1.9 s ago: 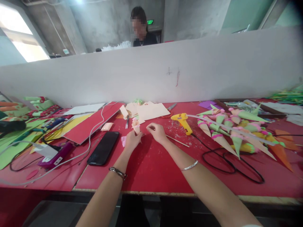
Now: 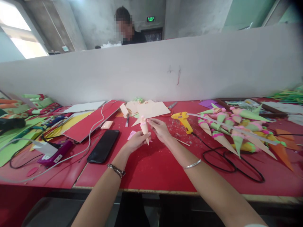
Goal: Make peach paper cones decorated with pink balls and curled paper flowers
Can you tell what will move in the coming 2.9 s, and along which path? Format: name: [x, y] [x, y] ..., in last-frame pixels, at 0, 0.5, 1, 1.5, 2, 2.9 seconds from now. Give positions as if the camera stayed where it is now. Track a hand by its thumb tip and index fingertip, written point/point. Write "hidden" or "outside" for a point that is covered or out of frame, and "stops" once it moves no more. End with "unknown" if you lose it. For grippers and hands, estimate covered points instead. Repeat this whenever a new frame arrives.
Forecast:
peach paper cone with pink top: [144, 129] [144, 129] [143, 127] [139, 125] [142, 126] [142, 124]
left hand: [152, 133]/[149, 137] [152, 134]/[151, 138] [150, 132]/[148, 137] [148, 129]/[147, 136] [148, 131]/[149, 138] [149, 126]/[146, 134]
right hand: [148, 122]/[148, 121] [146, 124]/[147, 122] [148, 122]/[146, 122] [149, 142]/[150, 141] [153, 132]/[153, 134] [159, 123]/[157, 124]

